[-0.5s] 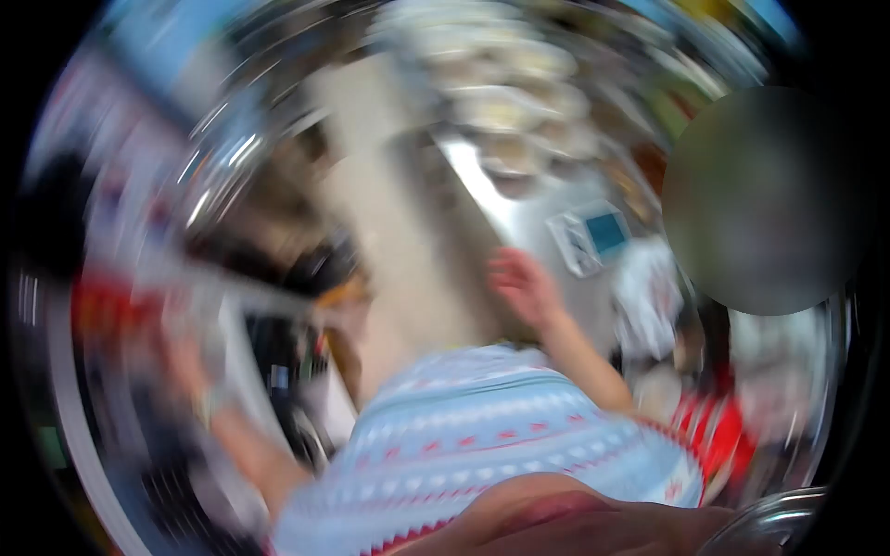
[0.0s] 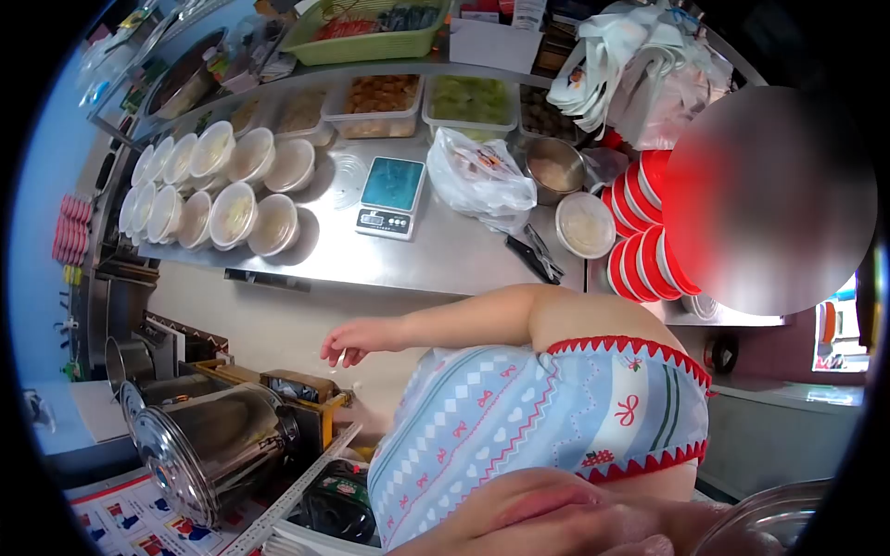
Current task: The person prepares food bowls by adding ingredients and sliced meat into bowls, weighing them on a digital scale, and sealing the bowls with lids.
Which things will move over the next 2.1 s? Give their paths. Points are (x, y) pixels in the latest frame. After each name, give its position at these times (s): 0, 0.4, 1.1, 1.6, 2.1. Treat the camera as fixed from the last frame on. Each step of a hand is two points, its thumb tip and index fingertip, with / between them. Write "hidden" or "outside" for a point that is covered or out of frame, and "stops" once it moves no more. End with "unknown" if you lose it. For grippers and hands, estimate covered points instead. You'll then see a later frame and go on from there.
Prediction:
white rectangular plastic takeout container: hidden (356, 326) (357, 314) (349, 372) (340, 398)
left hand: (291, 480)/(270, 488) (383, 383)/(361, 362) (370, 333)/(341, 313) (348, 555)/(342, 554) outside
right hand: (332, 345)/(323, 356) (347, 326)/(335, 332) (363, 335)/(350, 304) (341, 361)/(340, 364) (331, 391)/(333, 396)

